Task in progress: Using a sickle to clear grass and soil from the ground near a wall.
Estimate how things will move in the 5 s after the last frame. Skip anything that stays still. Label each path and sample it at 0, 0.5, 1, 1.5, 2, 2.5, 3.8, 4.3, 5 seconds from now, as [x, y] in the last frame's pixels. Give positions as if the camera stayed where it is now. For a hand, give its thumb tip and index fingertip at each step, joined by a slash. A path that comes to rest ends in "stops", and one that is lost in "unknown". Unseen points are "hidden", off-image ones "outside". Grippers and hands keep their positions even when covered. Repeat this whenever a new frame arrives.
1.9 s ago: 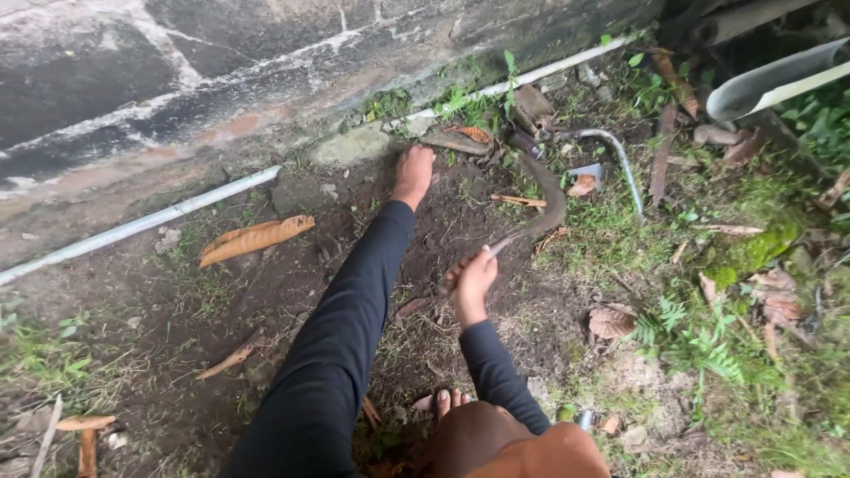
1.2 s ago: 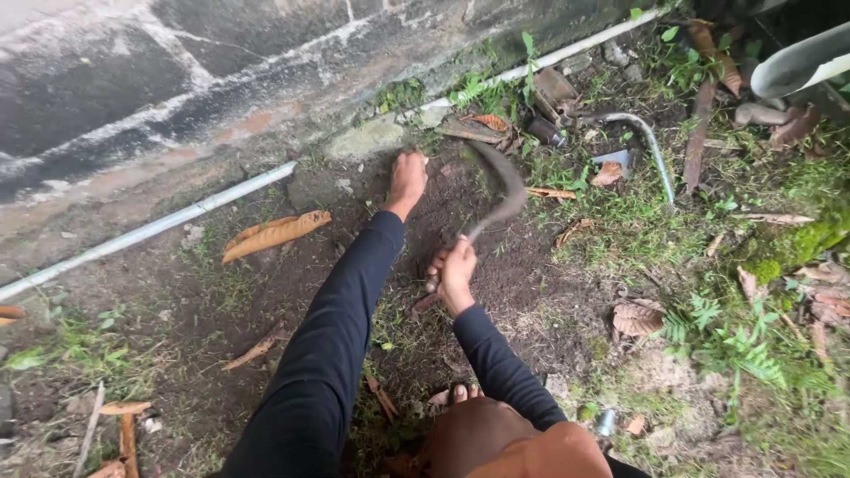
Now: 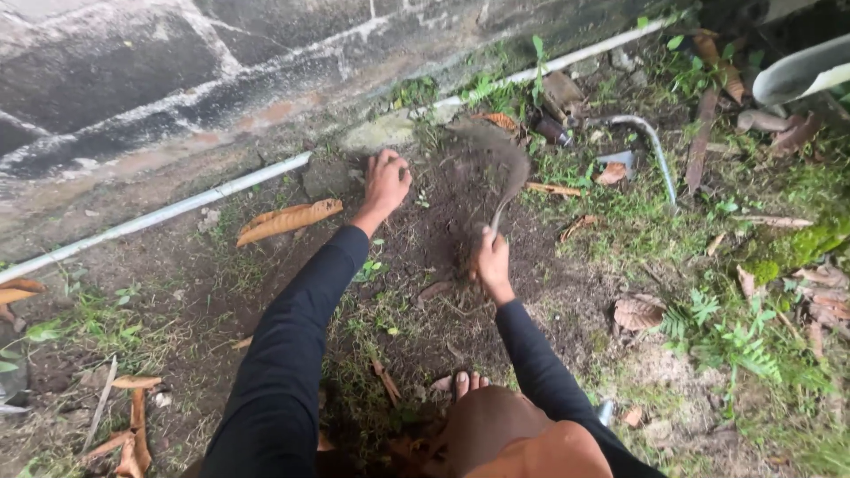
curved metal sickle: [510, 190] [471, 225] [507, 210] [488, 233] [556, 220] [591, 192] [564, 228] [538, 280] [532, 251]
left hand: [408, 174]/[405, 170] [429, 167]/[428, 155] [375, 245]/[385, 248] [413, 243]/[404, 237] [470, 208]/[469, 202] [463, 208]/[461, 196] [491, 224]/[485, 214] [475, 237]/[477, 243] [361, 284]/[365, 272]
right hand: [482, 225]/[478, 243] [462, 267]/[464, 283] [486, 251]/[480, 272] [491, 278]/[492, 299] [556, 261]/[552, 278] [565, 239]/[559, 258] [552, 274]/[554, 293] [533, 329]/[535, 346] [536, 308]/[539, 324]

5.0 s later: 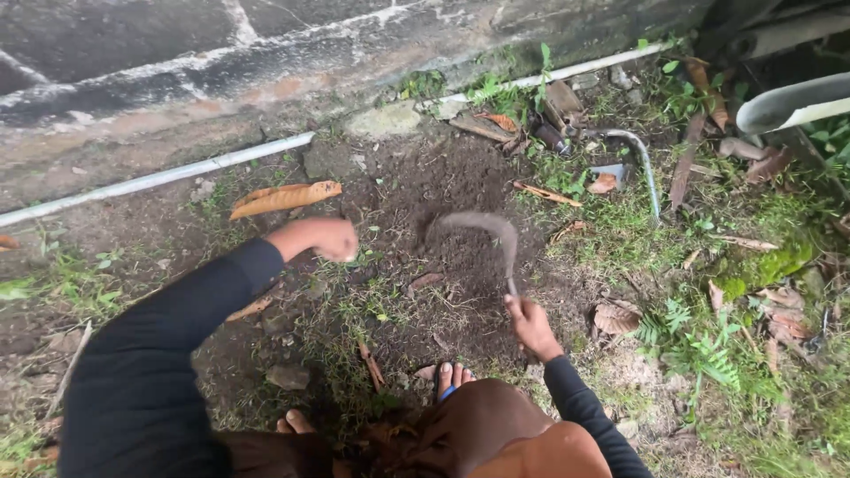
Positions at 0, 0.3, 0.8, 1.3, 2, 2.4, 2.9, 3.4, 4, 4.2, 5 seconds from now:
curved metal sickle: [510, 243] [539, 228] [438, 224] [391, 240] [464, 211] [510, 180] [461, 132] [484, 128] [434, 134] [460, 143] [416, 134]
left hand: [345, 261]/[349, 249] [343, 260]/[341, 243] [357, 276]/[361, 269] [151, 365]/[209, 331] [237, 320]/[251, 338] [272, 241]/[280, 235] [385, 159]/[387, 156] [381, 158]/[384, 157] [380, 118]/[380, 111] [375, 114]/[373, 101] [345, 131]/[341, 118]
right hand: [509, 297]/[510, 312] [515, 288]/[522, 302] [454, 267]/[473, 266] [408, 256]/[422, 258] [460, 271]/[472, 281] [489, 220]/[484, 235] [449, 169]/[443, 187] [456, 167]/[450, 184] [406, 172]/[400, 184] [415, 174]/[408, 185] [401, 176]/[399, 191]

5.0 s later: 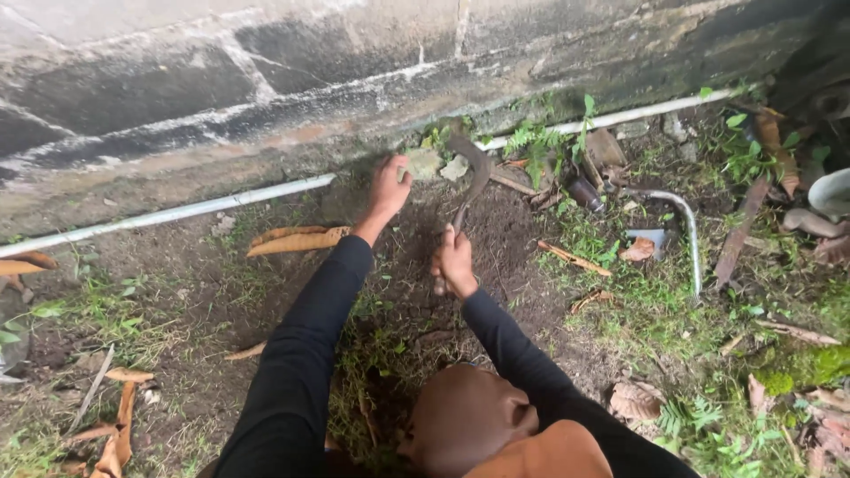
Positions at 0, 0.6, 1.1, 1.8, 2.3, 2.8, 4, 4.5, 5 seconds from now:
curved metal sickle: [477, 186] [486, 177] [464, 257] [495, 174] [464, 190] [465, 202] [491, 195] [508, 183] [529, 170]
left hand: [408, 172]/[406, 159] [404, 177]/[396, 159] [396, 180]/[396, 165] [394, 178]/[384, 151] [395, 178]/[387, 155] [400, 169]/[395, 148] [407, 194]/[411, 163] [397, 192]/[395, 165] [385, 201]/[385, 177]
right hand: [457, 225]/[452, 239] [465, 225]/[464, 242] [455, 305]/[454, 320] [462, 220]/[457, 237] [451, 232]/[451, 251] [448, 251]/[448, 268] [466, 230]/[456, 247] [473, 217]/[466, 234] [491, 222]/[487, 234]

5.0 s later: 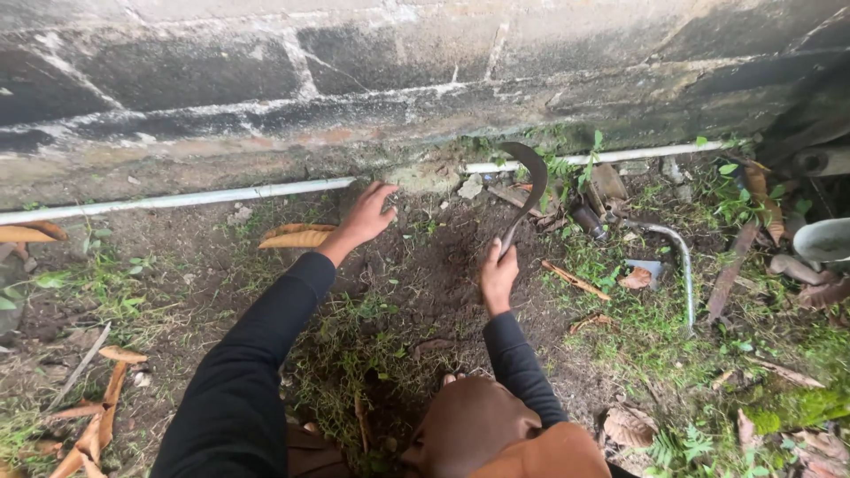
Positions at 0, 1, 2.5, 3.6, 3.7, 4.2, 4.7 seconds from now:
curved metal sickle: [535, 193] [515, 180] [492, 182] [489, 185] [508, 184] [480, 192] [492, 196]
left hand: [394, 210]/[396, 187] [398, 218]/[401, 199] [396, 225]/[401, 211] [395, 227]/[400, 216] [393, 227]/[398, 216] [387, 235]/[392, 227] [389, 232]/[393, 224]
right hand: [495, 239]/[490, 251] [498, 230]/[505, 239] [463, 226]/[461, 235] [449, 215]/[445, 225] [461, 215]/[455, 225] [453, 225]/[447, 239] [465, 228]/[460, 239]

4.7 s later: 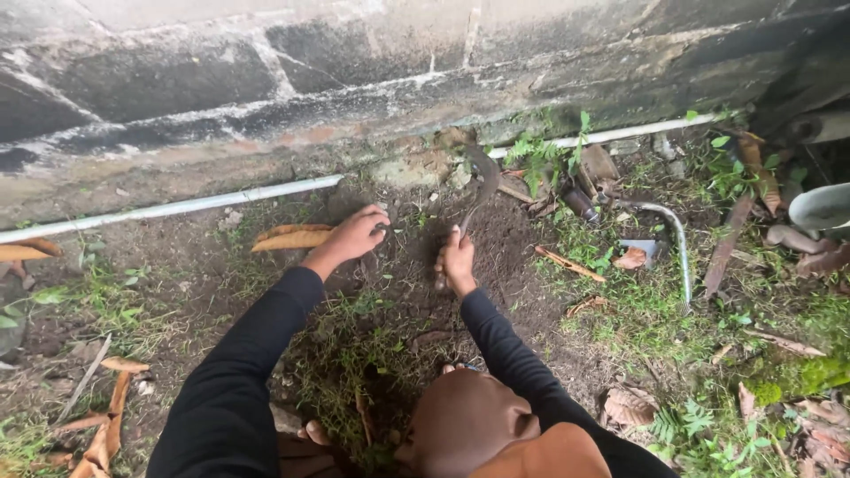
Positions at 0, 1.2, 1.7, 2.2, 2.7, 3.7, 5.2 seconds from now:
curved metal sickle: [486, 190] [492, 187] [511, 207] [537, 213] [486, 194] [562, 214] [586, 198]
small green fern sprig: [535, 153] [535, 153] [535, 153] [535, 153] [535, 153] [535, 153] [544, 133]
left hand: [383, 232]/[387, 223] [409, 269]/[410, 265] [403, 265]/[404, 262] [397, 263]/[398, 262] [395, 262]/[395, 260] [396, 261]/[396, 260] [528, 163]/[534, 135]
right hand: [460, 224]/[455, 235] [465, 226]/[462, 236] [469, 233]/[461, 247] [488, 241]/[477, 256] [453, 227]/[444, 239] [529, 240]/[518, 252] [545, 227]/[534, 240]

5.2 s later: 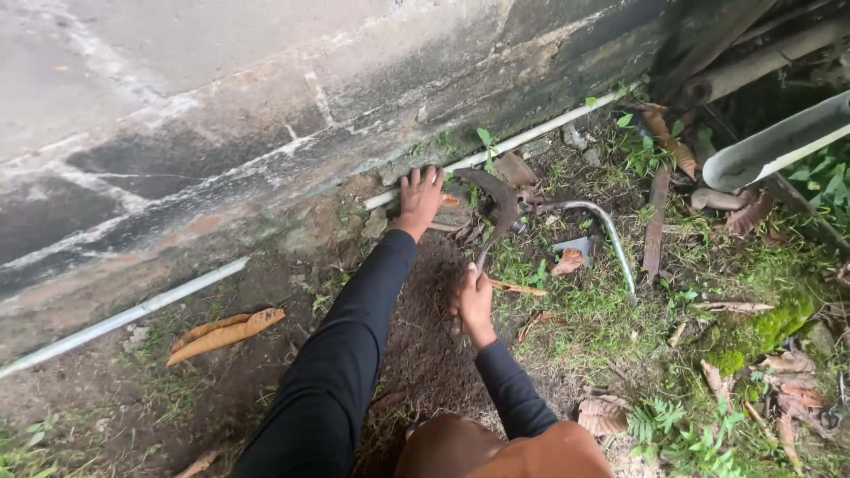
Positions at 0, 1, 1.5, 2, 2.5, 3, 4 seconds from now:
curved metal sickle: [503, 223] [493, 202] [482, 207] [461, 212] [450, 234] [477, 237] [550, 259]
small green fern sprig: [441, 173] [428, 167] [430, 175] [430, 187] [404, 261] stops
left hand: [443, 198]/[440, 169] [415, 179]/[417, 181] [416, 186]/[419, 181] [419, 194]/[422, 186] [391, 238]/[387, 239] [374, 294]/[376, 284] [401, 313]/[406, 303]
right hand: [473, 264]/[467, 279] [463, 243]/[459, 254] [448, 246]/[444, 257] [445, 252]/[442, 263] [441, 278]/[438, 290] [462, 282]/[459, 299] [519, 312]/[514, 330]

